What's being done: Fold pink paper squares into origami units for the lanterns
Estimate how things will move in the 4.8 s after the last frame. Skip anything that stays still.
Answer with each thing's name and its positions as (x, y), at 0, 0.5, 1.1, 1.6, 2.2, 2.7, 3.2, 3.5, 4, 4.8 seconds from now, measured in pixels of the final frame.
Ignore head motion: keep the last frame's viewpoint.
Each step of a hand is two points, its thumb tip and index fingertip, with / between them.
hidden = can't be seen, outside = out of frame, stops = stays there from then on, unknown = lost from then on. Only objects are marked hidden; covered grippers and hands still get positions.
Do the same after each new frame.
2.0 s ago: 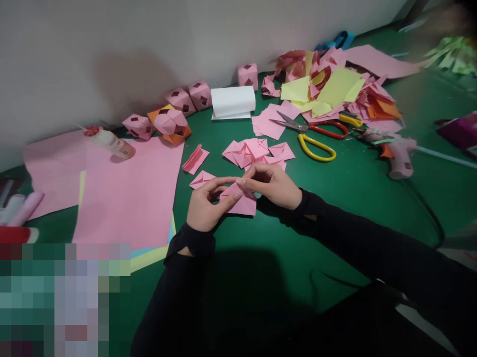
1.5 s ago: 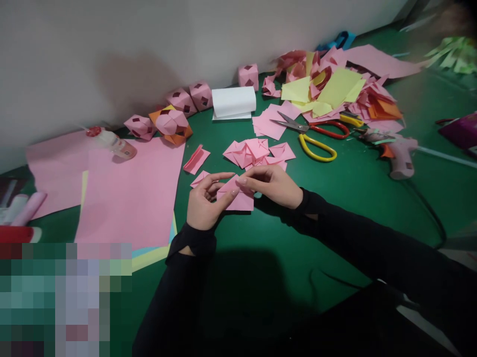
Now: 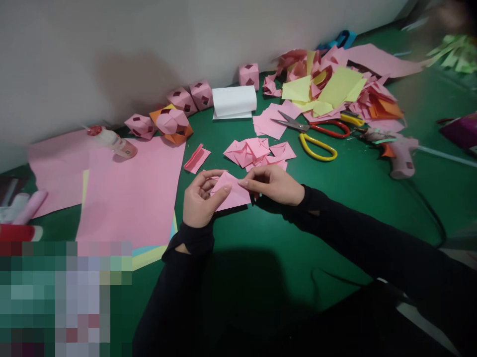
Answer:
pink square origami unit: (231, 192) (240, 197) (238, 192) (239, 195) (240, 197) (241, 197) (243, 202) (241, 204) (243, 201) (239, 194)
left hand: (234, 186)/(225, 174) (243, 193)/(232, 172) (234, 183)/(227, 172) (232, 180)/(233, 184) (235, 183)/(235, 184) (236, 183)/(236, 185) (240, 186)/(237, 189) (237, 184)/(234, 190) (238, 185)/(233, 193) (235, 181)/(230, 186)
right hand: (237, 188)/(247, 192) (239, 185)/(237, 187) (238, 181)/(237, 181) (236, 190)/(246, 190) (236, 189)/(247, 189) (236, 189)/(245, 189) (236, 198)/(243, 200) (235, 201)/(242, 203) (235, 197)/(247, 198) (236, 191)/(248, 194)

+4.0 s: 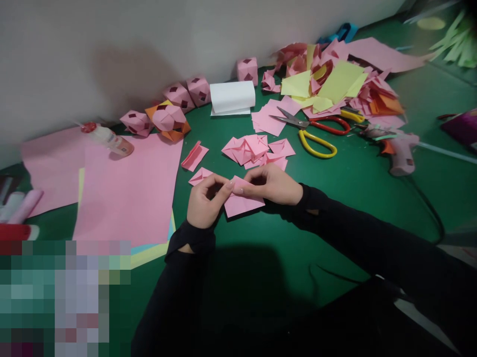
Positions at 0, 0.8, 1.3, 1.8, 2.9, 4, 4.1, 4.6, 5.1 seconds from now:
pink square origami unit: (241, 199) (237, 192) (235, 181) (225, 172) (216, 173) (229, 177) (229, 179) (228, 183) (221, 182)
left hand: (236, 183)/(231, 190) (233, 178)/(228, 184) (230, 177)/(223, 186) (228, 177)/(224, 183) (217, 177)/(216, 178) (233, 184)/(232, 193) (235, 184)/(232, 191) (236, 187)/(231, 189) (225, 182)/(222, 183)
right hand: (233, 195)/(245, 196) (234, 189)/(246, 192) (235, 180)/(244, 183) (233, 185)/(242, 185) (236, 177)/(236, 181) (231, 186)/(245, 184) (231, 190)/(246, 185) (231, 199)/(246, 189) (231, 186)/(234, 190)

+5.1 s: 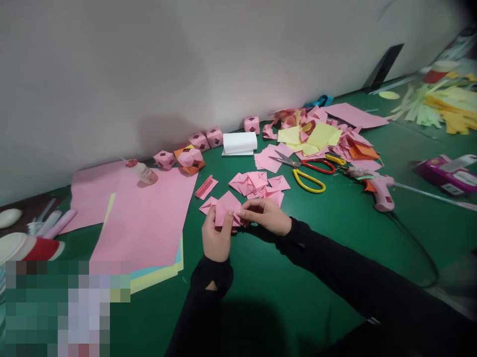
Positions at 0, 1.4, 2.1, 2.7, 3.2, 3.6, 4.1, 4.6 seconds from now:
left hand: (232, 210)/(229, 210) (231, 211)/(233, 224) (235, 213)/(234, 227) (238, 214)/(238, 221) (233, 211)/(231, 219) (231, 210)/(230, 220) (230, 209)/(228, 220) (232, 209)/(231, 216)
right hand: (237, 213)/(239, 217) (236, 209)/(243, 214) (237, 210)/(244, 214) (243, 201)/(248, 213) (236, 211)/(245, 221) (234, 215)/(244, 223) (233, 220)/(241, 224) (232, 222)/(240, 224)

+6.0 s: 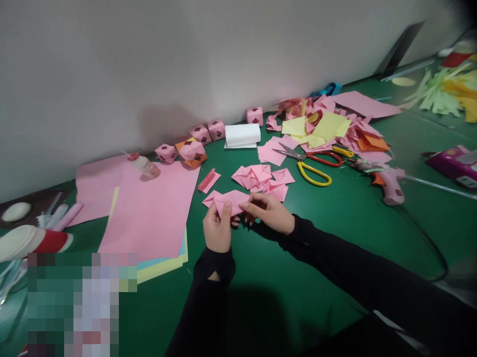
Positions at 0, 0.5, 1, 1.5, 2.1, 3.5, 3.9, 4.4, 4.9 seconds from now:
pink square origami unit: (232, 203) (231, 203) (232, 206) (237, 207) (238, 207) (238, 207) (240, 210) stops
left hand: (232, 199)/(233, 204) (231, 199)/(233, 201) (233, 202)/(236, 206) (236, 204)/(236, 215) (238, 206)/(232, 222) (239, 205)/(238, 212) (243, 207)/(242, 211) (244, 207)/(245, 206) (244, 208)/(244, 206)
right hand: (239, 204)/(247, 212) (246, 196)/(247, 205) (239, 208)/(244, 209) (243, 216)/(250, 212) (242, 214)/(253, 212) (242, 208)/(252, 210) (246, 201)/(252, 205) (250, 190)/(252, 205) (248, 195)/(256, 212)

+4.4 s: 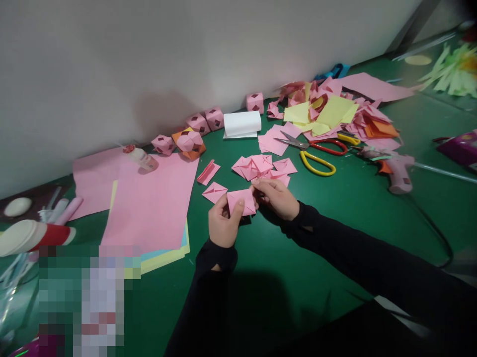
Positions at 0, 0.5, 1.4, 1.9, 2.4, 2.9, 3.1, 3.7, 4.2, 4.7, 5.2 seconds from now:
pink square origami unit: (241, 202) (241, 204) (241, 202) (238, 198) (236, 197) (235, 197) (234, 195) (230, 195) (230, 194) (231, 196) (232, 198)
left hand: (244, 199)/(245, 198) (244, 199)/(244, 198) (244, 198)/(245, 198) (243, 196)/(242, 201) (239, 195)/(237, 204) (239, 194)/(236, 204) (237, 193)/(234, 204) (237, 192)/(235, 196) (236, 191)/(234, 196) (237, 193)/(236, 197) (239, 194)/(238, 197)
right hand: (250, 181)/(252, 196) (248, 186)/(256, 203) (243, 194)/(254, 201) (241, 198)/(253, 204) (239, 202)/(252, 209) (238, 203)/(250, 210) (239, 203)/(248, 209) (240, 199)/(249, 208) (243, 192)/(250, 207) (242, 198)/(250, 208) (241, 196)/(249, 202)

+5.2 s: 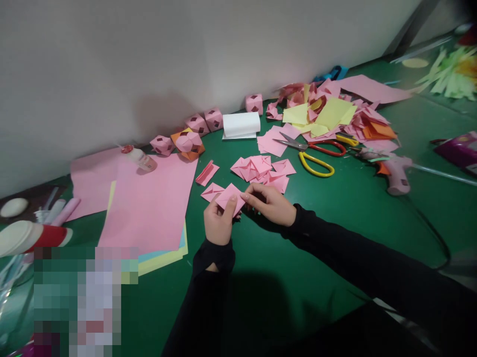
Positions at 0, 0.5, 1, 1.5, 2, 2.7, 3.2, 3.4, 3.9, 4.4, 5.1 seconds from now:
pink square origami unit: (231, 199) (235, 207) (234, 208) (247, 208) (244, 204) (242, 202) (243, 196) (243, 194) (269, 184) (270, 186) (271, 190)
folded pink paper strip: (206, 174) (206, 174) (206, 174) (206, 174) (206, 174) (206, 174) (206, 174) (206, 174) (206, 174) (198, 169) (191, 168)
left hand: (237, 195)/(236, 198) (236, 194)/(237, 201) (235, 196)/(235, 202) (241, 199)/(240, 205) (238, 196)/(236, 205) (232, 193)/(231, 206) (236, 194)/(234, 210) (236, 193)/(234, 209) (201, 183)/(191, 176) (194, 172)/(192, 179) (188, 175)/(188, 179)
right hand: (240, 197)/(247, 203) (238, 199)/(248, 203) (237, 200)/(248, 207) (243, 190)/(252, 199) (242, 191)/(248, 198) (243, 191)/(251, 198) (246, 188)/(249, 192) (245, 189)/(247, 189) (273, 170)/(268, 165) (252, 186)/(245, 180) (223, 197)/(213, 175)

